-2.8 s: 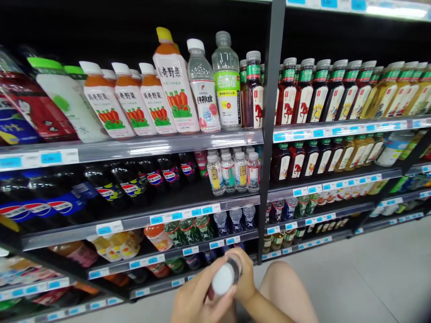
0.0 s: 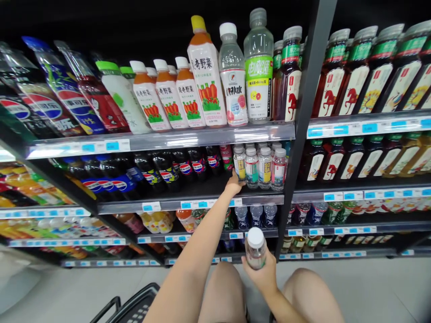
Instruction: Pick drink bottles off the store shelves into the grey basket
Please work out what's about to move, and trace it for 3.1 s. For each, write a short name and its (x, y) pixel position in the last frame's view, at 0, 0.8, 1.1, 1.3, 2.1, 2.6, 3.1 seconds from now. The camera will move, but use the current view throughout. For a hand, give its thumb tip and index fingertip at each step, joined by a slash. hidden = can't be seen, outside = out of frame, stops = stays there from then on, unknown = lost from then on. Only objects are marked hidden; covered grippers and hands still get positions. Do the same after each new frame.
clear soda water bottle with teal label: (255, 250) (260, 229) (244, 233) (231, 215) (239, 173) stops
left hand: (246, 184)/(234, 169) (252, 231)/(255, 225) (252, 238)/(244, 228) (239, 217)/(229, 213) (245, 174)/(235, 164) (247, 185)/(234, 177) (247, 185)/(236, 178)
right hand: (245, 257)/(252, 245) (251, 246)/(255, 240) (239, 253)/(248, 234) (240, 242)/(254, 222) (243, 242)/(250, 225) (244, 243)/(249, 227) (240, 248)/(246, 231)

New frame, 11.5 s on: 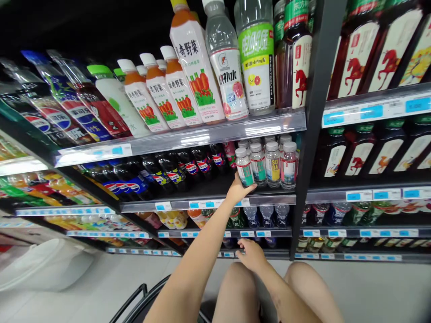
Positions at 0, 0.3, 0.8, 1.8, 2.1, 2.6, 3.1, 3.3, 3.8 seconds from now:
left hand: (256, 185)/(241, 170) (282, 176)/(277, 154) (290, 154)/(289, 138) (279, 147)/(276, 140) (263, 151)/(261, 145) (263, 152)/(263, 145) unknown
right hand: (239, 252)/(237, 246) (245, 249)/(243, 242) (253, 248)/(251, 242) (257, 252)/(255, 246) (257, 252)/(255, 246) (257, 253)/(255, 248) (257, 256)/(255, 250) (256, 256)/(254, 250) (253, 261)/(250, 255)

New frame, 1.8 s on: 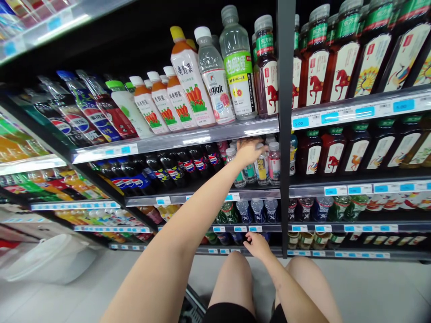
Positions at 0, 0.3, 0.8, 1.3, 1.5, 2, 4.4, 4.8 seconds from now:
black Pepsi bottle with pink-accented label: hidden hidden hidden hidden hidden hidden outside (157, 282)
left hand: (263, 147)/(261, 142) (249, 151)/(249, 146) (249, 151)/(251, 146) unknown
right hand: (246, 243)/(245, 238) (247, 243)/(245, 239) (246, 244)/(245, 240) (246, 247)/(245, 242) (246, 247)/(244, 242) (242, 251)/(240, 246) (229, 278)/(228, 260) (210, 285)/(215, 250)

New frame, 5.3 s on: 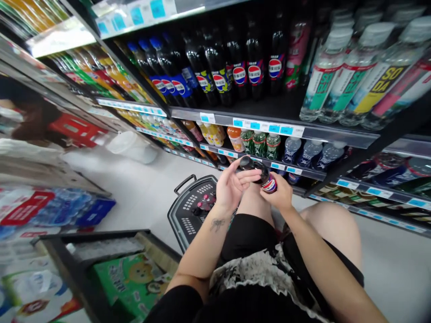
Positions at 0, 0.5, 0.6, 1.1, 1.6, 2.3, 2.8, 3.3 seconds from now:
black Pepsi bottle with pink-accented label: (259, 175) (257, 168) (258, 170) (240, 120) (238, 74) (236, 76) (230, 75) (230, 74)
left hand: (235, 162)/(247, 159) (257, 174)/(246, 162) (269, 176)/(257, 165) (261, 125)/(245, 111) (249, 82)/(232, 67) (249, 99)/(231, 84) (245, 100)/(225, 85) (243, 100)/(223, 84)
right hand: (263, 187)/(269, 173) (266, 179)/(271, 172) (268, 178)/(272, 171) (266, 177)/(285, 162) (265, 178)/(279, 162) (259, 182)/(266, 166) (250, 200)/(254, 184) (249, 201)/(253, 184)

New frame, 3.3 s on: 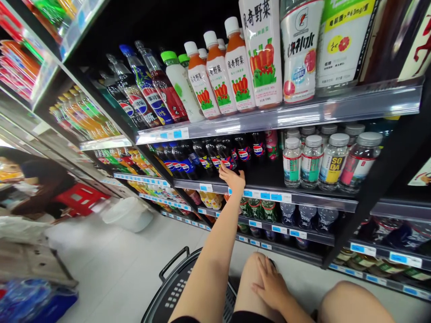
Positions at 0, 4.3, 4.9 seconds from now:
right hand: (256, 287)/(259, 258) (253, 279)/(262, 242) (276, 274)/(282, 252)

